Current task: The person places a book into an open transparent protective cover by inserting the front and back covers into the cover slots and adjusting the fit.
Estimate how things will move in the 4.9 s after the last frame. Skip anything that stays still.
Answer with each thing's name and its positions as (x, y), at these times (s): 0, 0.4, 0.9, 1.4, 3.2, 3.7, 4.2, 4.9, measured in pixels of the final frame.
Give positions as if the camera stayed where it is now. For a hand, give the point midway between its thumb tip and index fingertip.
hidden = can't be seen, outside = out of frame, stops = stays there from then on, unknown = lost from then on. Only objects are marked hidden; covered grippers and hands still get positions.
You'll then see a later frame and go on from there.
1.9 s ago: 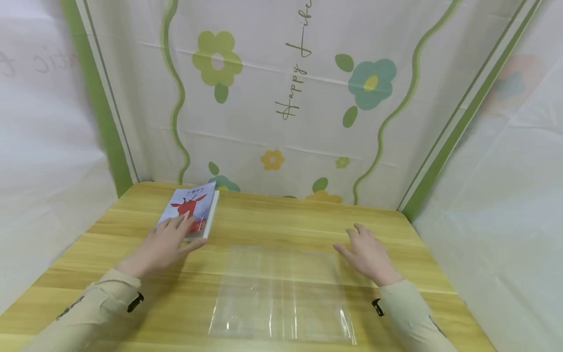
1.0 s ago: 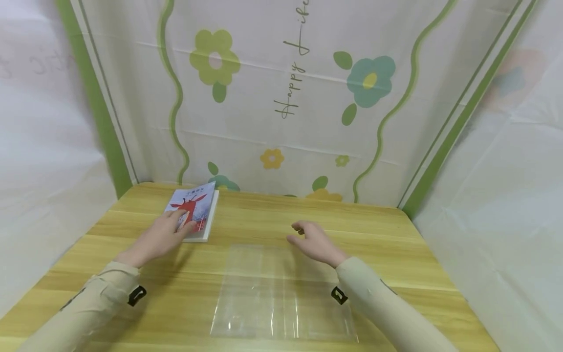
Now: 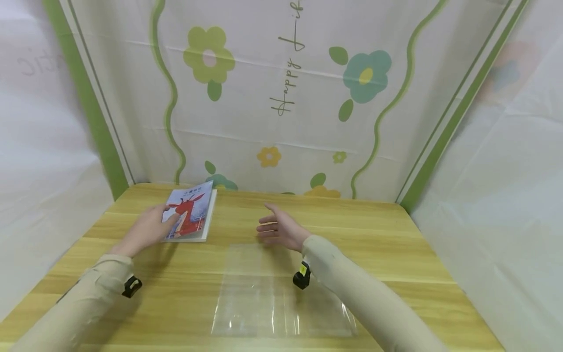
left hand: (171, 211) (164, 212) (158, 223) (156, 221) unknown
right hand: (261, 215) (254, 210) (239, 211) (230, 214) (214, 217) (204, 220) (196, 228) (201, 224)

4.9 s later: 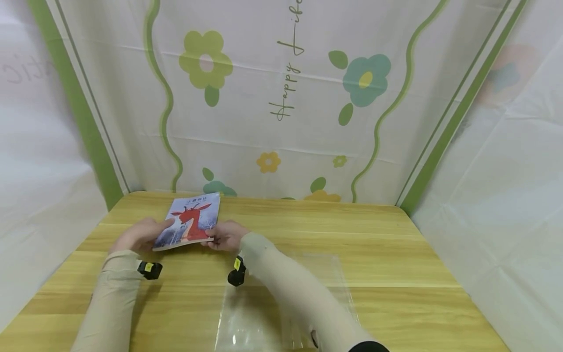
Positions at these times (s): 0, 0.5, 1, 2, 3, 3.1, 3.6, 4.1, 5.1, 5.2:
book with red deer cover: (189, 221) (190, 217) (192, 215) (198, 214) (223, 209) (226, 209) (245, 211) (256, 213) (267, 216) (268, 216)
right hand: (200, 233) (203, 229) (209, 228) (215, 224) (239, 218) (243, 217) (262, 220) (273, 222) (284, 225) (286, 225)

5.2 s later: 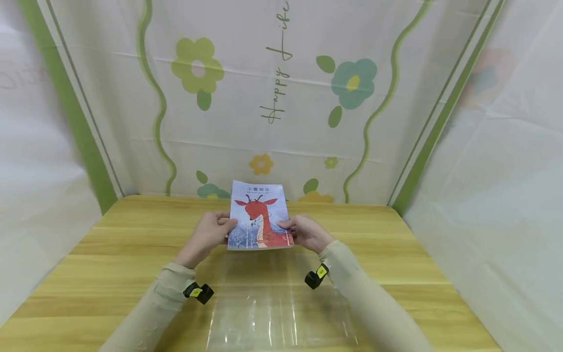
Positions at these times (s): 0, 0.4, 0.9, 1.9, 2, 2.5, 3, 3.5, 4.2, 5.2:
book with red deer cover: (259, 216) (266, 220) (273, 228) (294, 264) (296, 267) (305, 283) (308, 291) (304, 293) stops
left hand: (235, 219) (242, 224) (249, 236) (269, 279) (270, 283) (279, 302) (282, 309) (275, 305) stops
right hand: (277, 225) (284, 228) (290, 240) (306, 264) (307, 264) (319, 278) (322, 286) (317, 288) (321, 289) (328, 298)

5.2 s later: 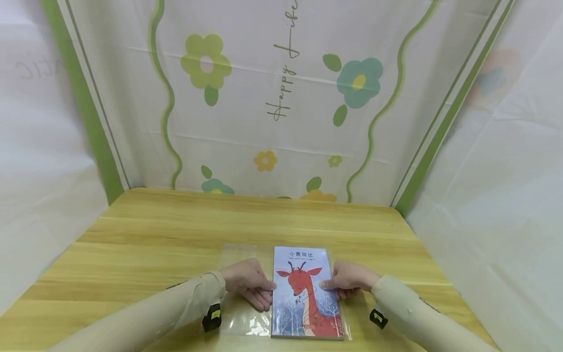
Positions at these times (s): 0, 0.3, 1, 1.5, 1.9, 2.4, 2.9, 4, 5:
left hand: (272, 296) (272, 297) (270, 293) (252, 287) (247, 287) stops
right hand: (328, 294) (328, 293) (334, 281) (320, 269) (308, 260) (297, 256) (289, 251) (283, 255) (280, 261)

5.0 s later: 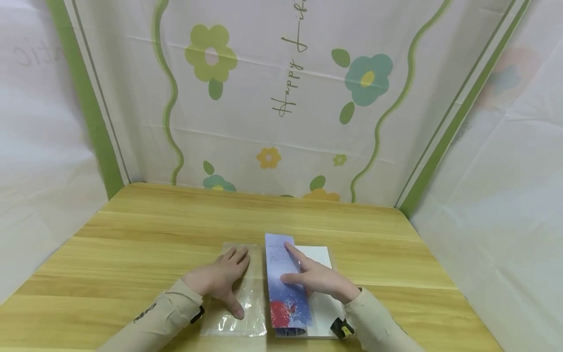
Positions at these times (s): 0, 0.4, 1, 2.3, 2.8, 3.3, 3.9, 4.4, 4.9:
right hand: (284, 261) (282, 263) (281, 264) (277, 270) (274, 273) stops

